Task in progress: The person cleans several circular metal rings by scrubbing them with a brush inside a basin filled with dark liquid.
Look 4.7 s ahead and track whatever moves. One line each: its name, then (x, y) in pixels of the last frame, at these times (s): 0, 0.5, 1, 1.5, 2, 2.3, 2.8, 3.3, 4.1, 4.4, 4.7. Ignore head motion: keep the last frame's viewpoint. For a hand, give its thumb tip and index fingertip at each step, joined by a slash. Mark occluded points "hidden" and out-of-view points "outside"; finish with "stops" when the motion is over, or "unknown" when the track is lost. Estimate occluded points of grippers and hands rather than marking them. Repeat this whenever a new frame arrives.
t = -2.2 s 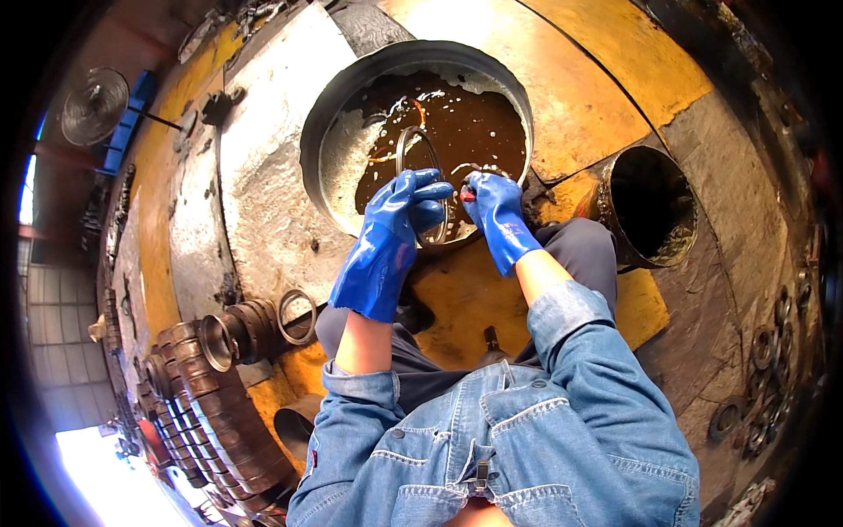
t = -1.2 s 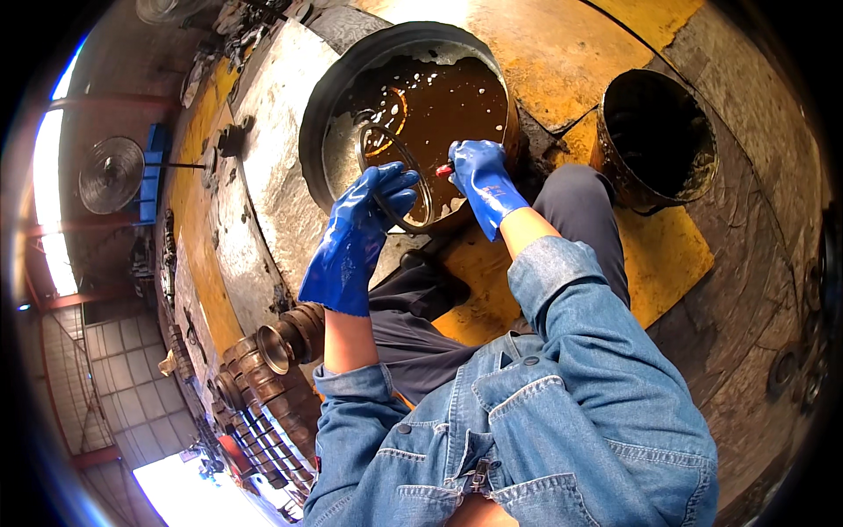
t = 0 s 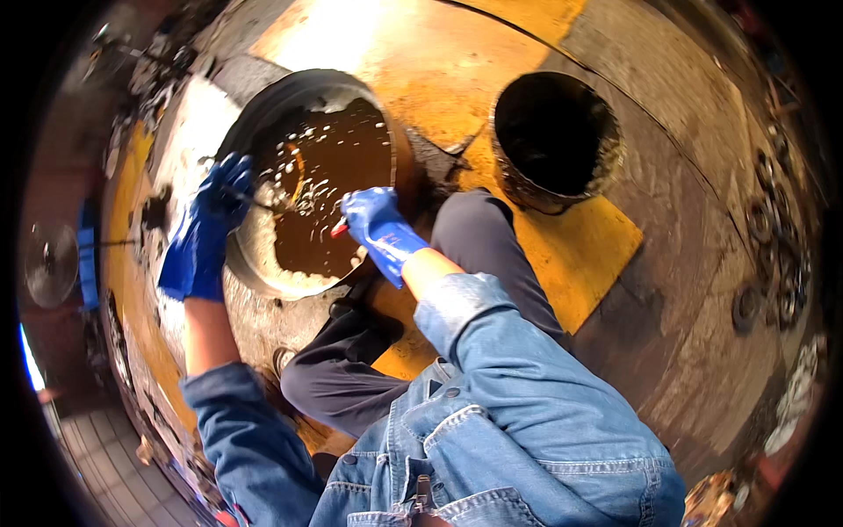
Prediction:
brush with red and black handle: (341, 227) (361, 213) (397, 182) (425, 174) (425, 171) (417, 173) (408, 194) (363, 222) (344, 277) (335, 263) (332, 238)
bunch of thin metal rings: (256, 198) (176, 242) (267, 384) (284, 370) (290, 371) (292, 372) (285, 370) stops
left hand: (201, 169)/(220, 152) (125, 262)/(129, 240) (237, 370)/(242, 359) (281, 376)/(281, 376) (309, 367)/(311, 367) (312, 368)/(314, 368) (299, 368)/(299, 370) (231, 276)/(232, 267) (309, 186)/(304, 183) (245, 186)/(245, 189) (196, 209)/(206, 207)
right hand: (352, 217)/(350, 214) (360, 213)/(358, 206) (386, 181)/(382, 178) (410, 184)/(409, 173) (411, 183)/(412, 171) (405, 185)/(407, 173) (393, 204)/(393, 192) (380, 225)/(380, 219) (373, 267)/(368, 261) (360, 260)/(357, 253) (371, 251)/(359, 237)

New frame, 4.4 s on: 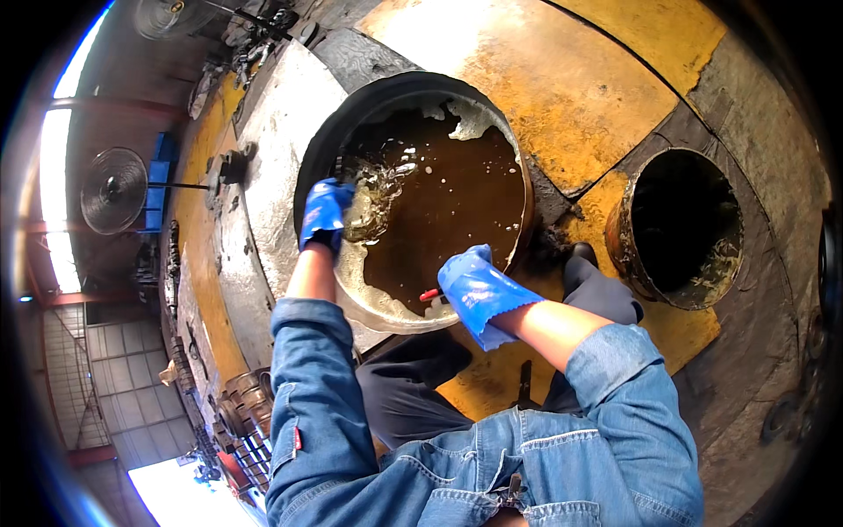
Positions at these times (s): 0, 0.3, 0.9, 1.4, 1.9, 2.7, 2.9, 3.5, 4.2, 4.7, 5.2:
brush with red and black handle: (432, 294) (436, 268) (464, 202) (409, 227) (404, 224) (415, 260) (434, 295) (439, 195) (455, 238) (436, 194) (457, 175)
bunch of thin metal rings: hidden (310, 206) (440, 255) (430, 264) (430, 262) (439, 257) (434, 254) (450, 246) (437, 249) (447, 250) (442, 255)
left hand: (349, 187)/(348, 188) (290, 209)/(301, 207) (409, 251)/(418, 247) (418, 265)/(420, 252) (424, 263)/(421, 247) (381, 237)/(415, 234) (382, 237)/(417, 233) (386, 230)/(421, 229) (385, 238)/(415, 232) (386, 233)/(426, 231) (395, 232)/(429, 231)
right hand: (459, 298)/(458, 289) (473, 293)/(464, 273) (488, 216)/(489, 205) (396, 241)/(409, 241) (393, 239)/(405, 238) (403, 268)/(403, 256) (424, 297)/(421, 290) (419, 210)/(426, 209) (453, 257)/(467, 249) (412, 219)/(424, 219) (444, 184)/(454, 187)

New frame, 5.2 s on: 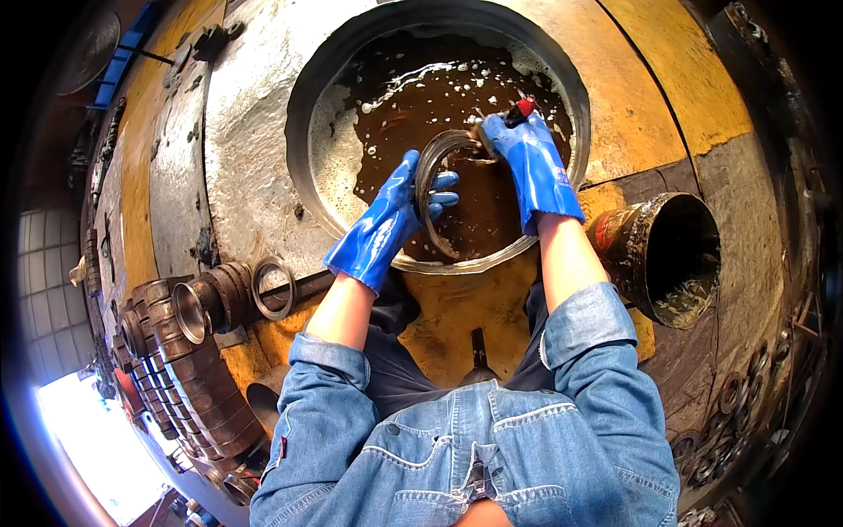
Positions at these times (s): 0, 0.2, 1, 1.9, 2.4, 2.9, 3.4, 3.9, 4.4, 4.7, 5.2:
brush with red and black handle: (511, 119) (521, 126) (437, 148) (441, 140) (495, 128) (506, 135) (439, 138) (444, 133) (485, 119) (417, 182) (449, 232)
bunch of thin metal rings: (456, 192) (463, 189) (432, 181) (425, 189) (432, 190) (428, 179) (421, 185) stops
left hand: (416, 149)/(446, 162) (443, 167)/(459, 170) (414, 171)/(425, 171) (412, 188)/(416, 182) (408, 173)/(422, 181) (407, 174)/(411, 170) (409, 184)/(413, 172) (410, 187)/(413, 176) (399, 179)/(409, 181) (388, 162)/(416, 168) (402, 182)/(412, 179)
right hand: (497, 121)/(497, 128) (509, 134)/(520, 139) (409, 164)/(408, 161) (424, 152)/(433, 156) (473, 140)/(493, 144) (497, 153)/(517, 157) (419, 151)/(427, 158) (422, 143)/(433, 149) (463, 127)/(473, 133) (401, 188)/(403, 183) (458, 242)/(460, 237)

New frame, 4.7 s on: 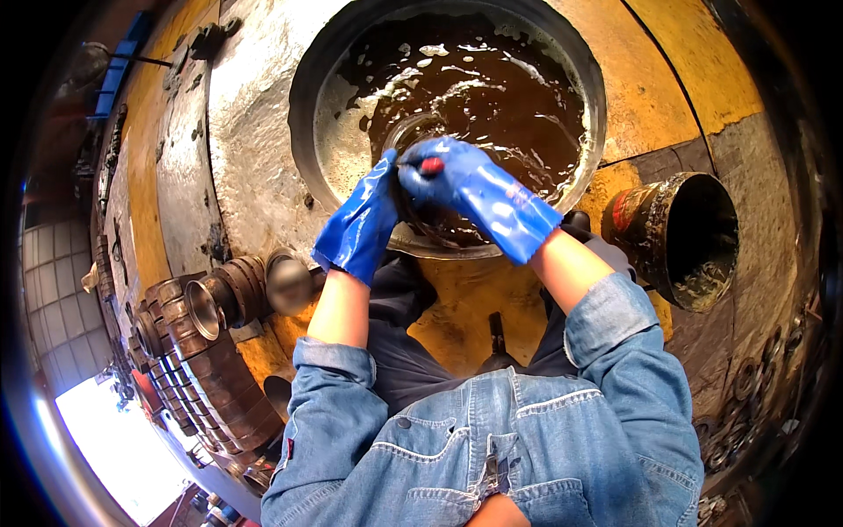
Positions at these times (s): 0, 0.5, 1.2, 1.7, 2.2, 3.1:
brush with red and black handle: (424, 167) (460, 217) (434, 203) (474, 186) (465, 112) (495, 99)
bunch of thin metal rings: (421, 174) (426, 172) (432, 170) (434, 170) (442, 176) (446, 179)
left hand: (393, 149)/(422, 154) (408, 168)/(419, 165) (390, 150)/(416, 149) (401, 147)/(422, 150) (361, 138)/(425, 139) (415, 141)/(440, 155)
right hand: (407, 175)/(409, 169) (470, 227)/(472, 222) (413, 211)/(412, 202) (479, 204)/(488, 197) (431, 120)/(434, 118) (474, 105)/(478, 117)

